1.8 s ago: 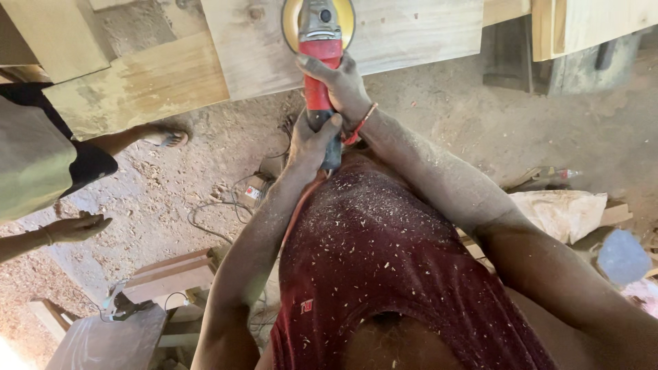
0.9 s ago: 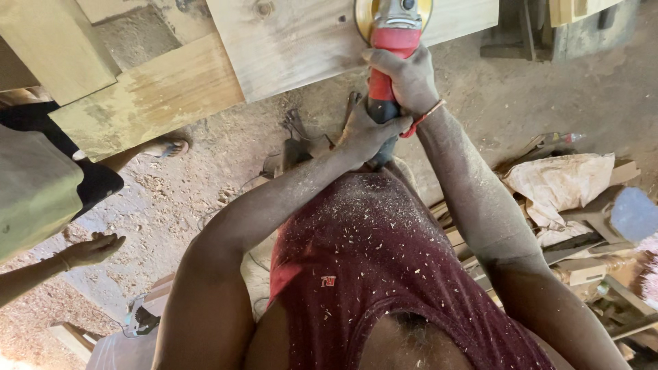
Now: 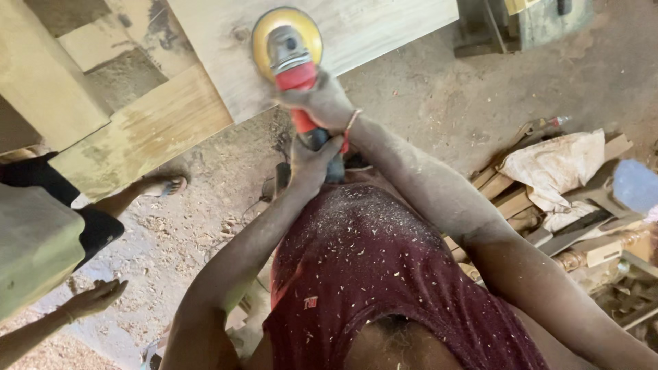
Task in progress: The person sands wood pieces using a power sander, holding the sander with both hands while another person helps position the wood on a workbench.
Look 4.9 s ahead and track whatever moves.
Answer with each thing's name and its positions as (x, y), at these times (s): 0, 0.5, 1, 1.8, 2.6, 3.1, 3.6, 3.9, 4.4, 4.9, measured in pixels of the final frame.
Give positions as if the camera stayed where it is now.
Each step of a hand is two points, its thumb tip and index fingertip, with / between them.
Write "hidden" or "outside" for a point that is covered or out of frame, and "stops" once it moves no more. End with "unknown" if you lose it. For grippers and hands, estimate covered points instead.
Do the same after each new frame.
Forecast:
red power sander with yellow disc: (296, 80) (363, 56) (429, 21) (300, 90) (473, 28) (349, 38) outside outside outside outside
left hand: (342, 138)/(330, 127) (392, 121)/(385, 114) (448, 82)/(433, 72) (347, 151)/(341, 139) (481, 92)/(467, 83) (384, 100)/(375, 96) (411, 36)/(408, 41) (392, 23)/(390, 36) (396, 23)/(388, 27) (402, 37)/(393, 46)
right hand: (278, 100)/(291, 87) (342, 71)/(351, 59) (412, 17)/(415, 14) (284, 115)/(305, 87) (460, 19)/(460, 18) (333, 54)/(338, 49) outside outside outside outside

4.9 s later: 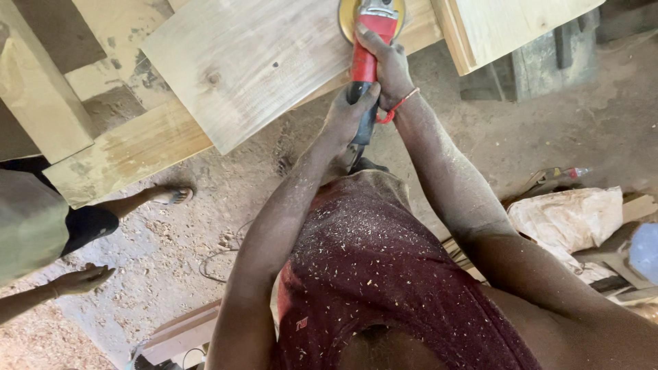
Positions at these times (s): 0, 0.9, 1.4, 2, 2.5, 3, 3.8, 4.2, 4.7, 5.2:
red power sander with yellow disc: (372, 37) (227, 135) (303, 89) (239, 120) (280, 69) (354, 0) (263, 64) (285, 59) (353, 1) outside
left hand: (378, 87)/(374, 93) (254, 177)/(265, 173) (324, 136)/(330, 132) (285, 159)/(280, 153) (328, 114)/(321, 109) (392, 58)/(382, 58) (313, 110)/(306, 107) (332, 108)/(325, 105) (393, 60)/(382, 60) (403, 35)/(396, 42)
right hand: (362, 29)/(357, 41) (214, 152)/(222, 142) (290, 94)/(291, 93) (222, 125)/(235, 126) (264, 69)/(271, 73) outside/(344, 1) (248, 72)/(258, 70) (271, 64)/(277, 62) outside outside

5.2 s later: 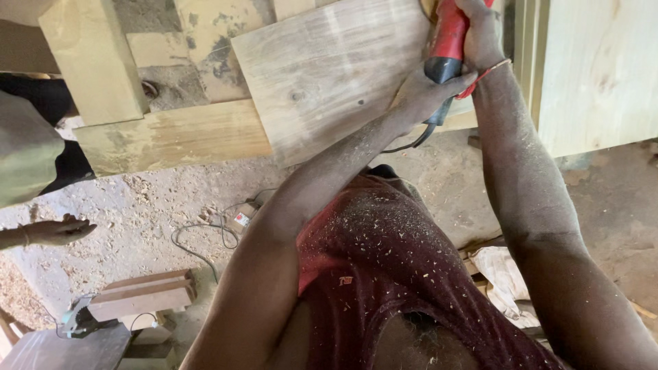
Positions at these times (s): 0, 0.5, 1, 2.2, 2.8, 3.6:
red power sander with yellow disc: (450, 26) (288, 53) (400, 36) (463, 16) (436, 38) (415, 77)
left hand: (472, 81)/(456, 84) (328, 115)/(318, 111) (424, 101)/(413, 97) (464, 84)/(445, 86) (433, 107)/(416, 101) (411, 145)/(397, 124)
right hand: (460, 0)/(445, 9) (269, 55)/(284, 46) (389, 28)/(386, 31) (463, 2)/(447, 12) (435, 28)/(422, 35) (409, 72)/(404, 71)

